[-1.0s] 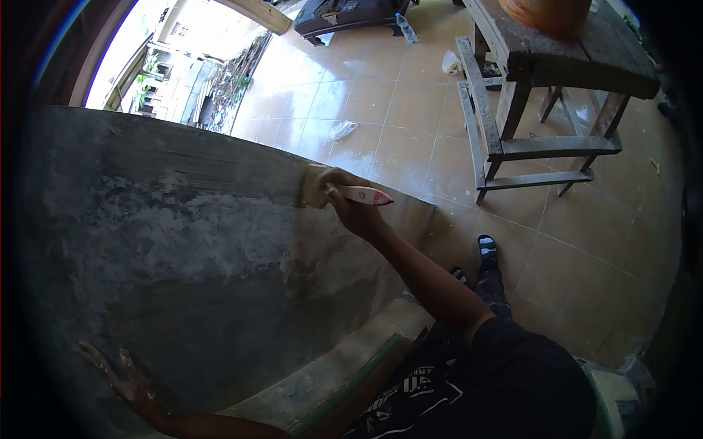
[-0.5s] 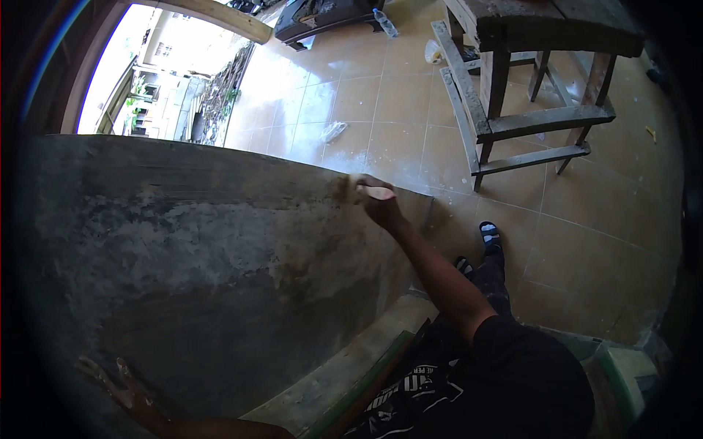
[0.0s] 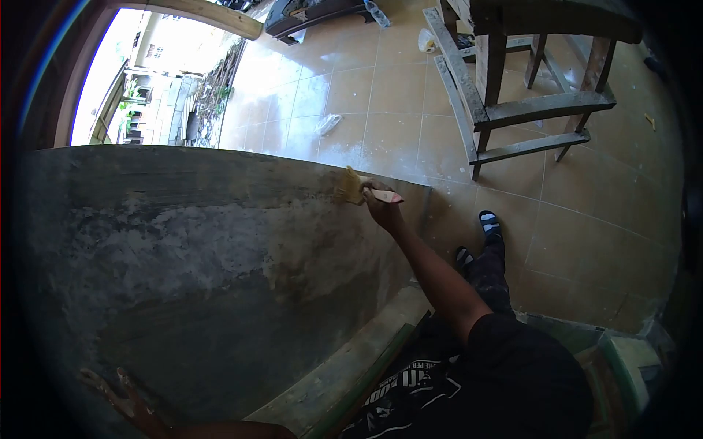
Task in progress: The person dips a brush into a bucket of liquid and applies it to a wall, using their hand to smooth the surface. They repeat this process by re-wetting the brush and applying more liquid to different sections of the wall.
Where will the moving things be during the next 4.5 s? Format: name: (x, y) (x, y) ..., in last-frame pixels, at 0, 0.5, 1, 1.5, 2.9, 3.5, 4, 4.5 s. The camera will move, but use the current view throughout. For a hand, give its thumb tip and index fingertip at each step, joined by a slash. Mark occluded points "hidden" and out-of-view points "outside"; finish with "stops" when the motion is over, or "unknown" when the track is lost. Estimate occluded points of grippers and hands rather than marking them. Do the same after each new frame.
wide paintbrush with red-tipped handle: (368, 191) (326, 178) (348, 193) (342, 195) (296, 174) (350, 194) (340, 195) (340, 215)
left hand: (128, 381)/(97, 371) (132, 383)/(103, 372) (135, 393)/(101, 369) (118, 381)/(98, 367) (111, 373)/(88, 368) (114, 379)/(94, 365) (131, 381)/(103, 367) (127, 380)/(101, 368)
right hand: (363, 189)/(361, 189) (327, 179)/(323, 178) (347, 190)/(343, 188) (344, 189)/(340, 188) (296, 179)/(293, 178) (341, 195)/(338, 186) (342, 205)/(337, 201) (338, 216)/(333, 211)

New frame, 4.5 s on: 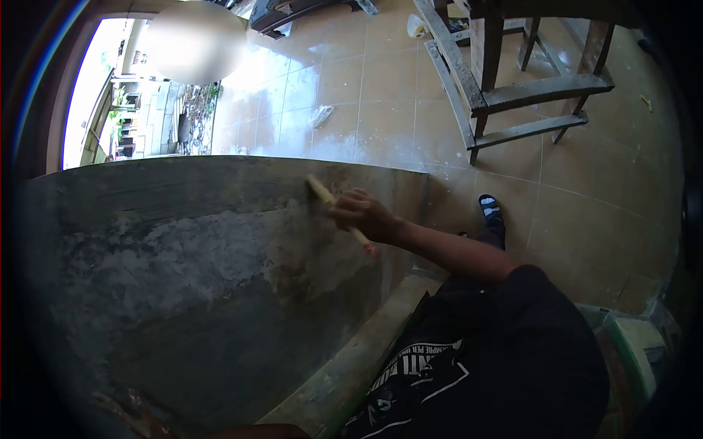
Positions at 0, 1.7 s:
wide paintbrush with red-tipped handle: (338, 213) (287, 190)
left hand: (139, 400)/(113, 392) (130, 403)/(98, 400)
right hand: (337, 214)/(332, 210) (283, 194)/(279, 187)

